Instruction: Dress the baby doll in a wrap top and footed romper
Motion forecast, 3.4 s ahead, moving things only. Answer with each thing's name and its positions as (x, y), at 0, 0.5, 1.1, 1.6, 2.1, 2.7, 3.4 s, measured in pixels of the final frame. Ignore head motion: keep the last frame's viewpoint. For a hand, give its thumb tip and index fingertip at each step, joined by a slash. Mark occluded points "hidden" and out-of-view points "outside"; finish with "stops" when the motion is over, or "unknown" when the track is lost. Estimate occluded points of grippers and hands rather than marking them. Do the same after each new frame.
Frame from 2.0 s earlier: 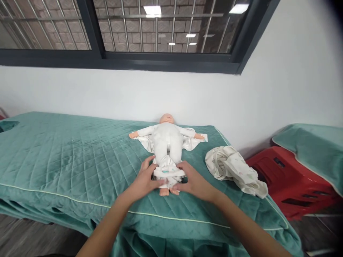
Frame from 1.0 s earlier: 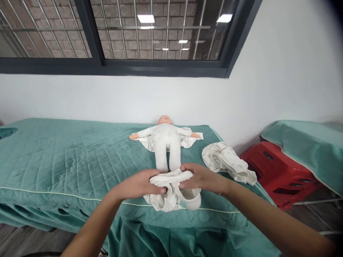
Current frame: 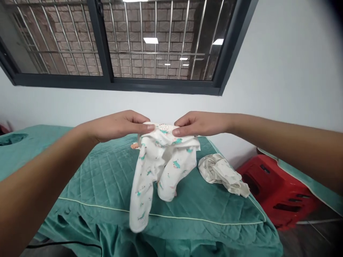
baby doll: (165, 148) (165, 148) (165, 148) (165, 148) (156, 141) (116, 141) (117, 143)
white baby pants with teal print: (162, 161) (162, 160) (141, 138) (139, 182) (135, 167) (135, 167) (149, 179)
white baby top: (184, 151) (184, 151) (184, 151) (184, 151) (184, 151) (184, 151) (166, 149)
left hand: (149, 127)/(143, 130) (143, 134)/(136, 142) (131, 101)/(134, 103) (155, 151)/(156, 154) (151, 138)/(158, 144) (108, 138)/(112, 146) (147, 179)/(153, 168)
right hand: (176, 135)/(185, 136) (181, 136)/(184, 138) (148, 116)/(141, 120) (169, 133)/(173, 130) (156, 127)/(159, 130) (134, 127)/(136, 129) (173, 138)/(172, 139)

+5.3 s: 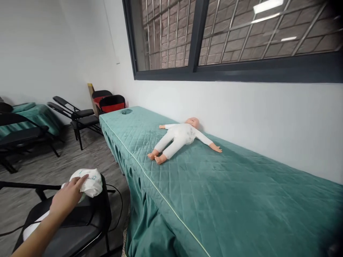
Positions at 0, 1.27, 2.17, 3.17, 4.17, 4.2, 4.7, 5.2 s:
cream wrap top: outside outside (220, 192) (225, 197) (224, 188) stops
cream footed romper: outside outside (246, 193) (271, 196) (286, 206) (284, 206) outside outside
left hand: (83, 189)/(90, 176) (195, 239)/(208, 235) (217, 177)/(215, 173) (222, 179)/(227, 181) (206, 170)/(212, 166) (206, 170)/(213, 167) (208, 173)/(215, 170) (207, 174)/(212, 169)

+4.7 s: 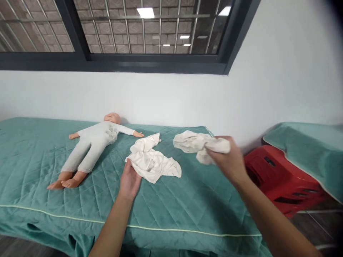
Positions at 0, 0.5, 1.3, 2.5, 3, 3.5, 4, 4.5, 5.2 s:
cream wrap top: (151, 161) (151, 161) (151, 161) (151, 161) (149, 161) (110, 194) (131, 148) (151, 158) (157, 168)
cream footed romper: (199, 145) (233, 180) (222, 181) (228, 174) (229, 172) stops
left hand: (130, 158)/(137, 152) (130, 160)/(135, 153) (131, 160)/(135, 153) (131, 159)/(137, 153) (141, 139)/(141, 139) (136, 124)/(129, 131) (122, 107)/(126, 113) (109, 138)/(114, 134) (149, 160)/(148, 155)
right hand: (206, 148)/(214, 139) (235, 168)/(241, 168) (222, 183)/(221, 178) (230, 173)/(228, 158) (194, 153)/(195, 143) (141, 133)/(142, 125) (148, 118)/(153, 115) (194, 129)/(186, 130) (164, 159)/(166, 153)

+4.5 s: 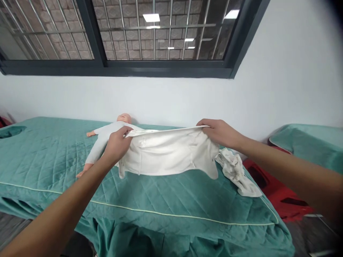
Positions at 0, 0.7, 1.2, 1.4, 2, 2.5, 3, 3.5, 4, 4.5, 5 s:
cream wrap top: (169, 151) (168, 165) (168, 163) (169, 157) (170, 153) (169, 153) (169, 154) (169, 153) (171, 152) (174, 152) (175, 152)
left hand: (132, 134)/(134, 132) (160, 156)/(159, 153) (160, 148)/(155, 142) (159, 144)/(156, 137) (161, 140)/(157, 136) (160, 140)/(155, 136) (164, 150)/(159, 145) (134, 146)/(127, 143) (132, 140)/(133, 134) (131, 142)/(130, 136) (132, 141)/(138, 139)
right hand: (205, 128)/(197, 129) (174, 156)/(175, 151) (173, 147)/(180, 142) (174, 142)/(181, 136) (174, 141)/(181, 137) (174, 141)/(180, 137) (170, 143)/(167, 140) (158, 139)/(160, 136) (156, 134)/(158, 131) (152, 138)/(152, 135) (158, 140)/(158, 136)

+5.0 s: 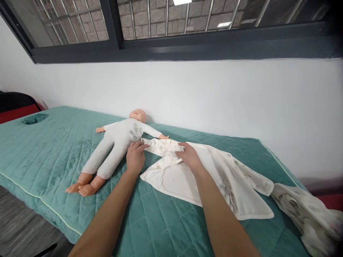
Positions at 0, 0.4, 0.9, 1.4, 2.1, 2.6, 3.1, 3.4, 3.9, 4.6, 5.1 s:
left hand: (142, 148)/(150, 146) (137, 150)/(144, 140) (151, 164)/(155, 161) (148, 178)/(156, 173) (174, 179)/(175, 184) (149, 174)/(149, 163) (161, 177)/(163, 175) (161, 176)/(164, 175) (165, 178)/(169, 175) (169, 181)/(173, 179) (184, 166)/(181, 157)
right hand: (177, 152)/(177, 145) (180, 152)/(179, 145) (183, 152)/(177, 143) (182, 145)/(182, 140) (183, 148)/(184, 146) (173, 147)/(171, 142) (168, 149)/(170, 143) (166, 148)/(171, 141) (236, 160)/(237, 156) (208, 172)/(206, 160) (200, 170)/(208, 160)

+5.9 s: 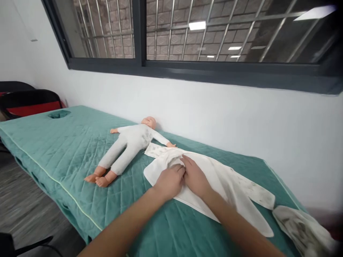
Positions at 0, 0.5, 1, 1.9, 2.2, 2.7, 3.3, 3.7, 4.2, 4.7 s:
baby doll: (133, 139) (133, 137) (139, 132) (206, 175) (204, 179) (206, 182) (212, 185) (209, 184) (208, 181) (204, 175)
cream wrap top: (203, 182) (178, 173) (178, 173) (178, 173) (176, 183) (176, 181) (178, 182) (178, 182) (177, 179) (177, 178)
left hand: (182, 175)/(188, 170) (120, 135)/(124, 139) (125, 130)/(132, 135) (192, 169)/(192, 174) (175, 160)/(174, 158) (169, 153)/(169, 155) (166, 150)/(166, 152) (171, 153)/(172, 155) (169, 155)/(166, 156) (187, 148)/(187, 151)
right hand: (186, 169)/(179, 158) (148, 123)/(153, 122) (148, 114)/(149, 114) (215, 147)/(222, 141) (183, 148)/(184, 142) (179, 152)/(181, 148) (179, 158)/(184, 156) (178, 155)/(181, 153) (237, 173)/(237, 177) (226, 168)/(227, 171)

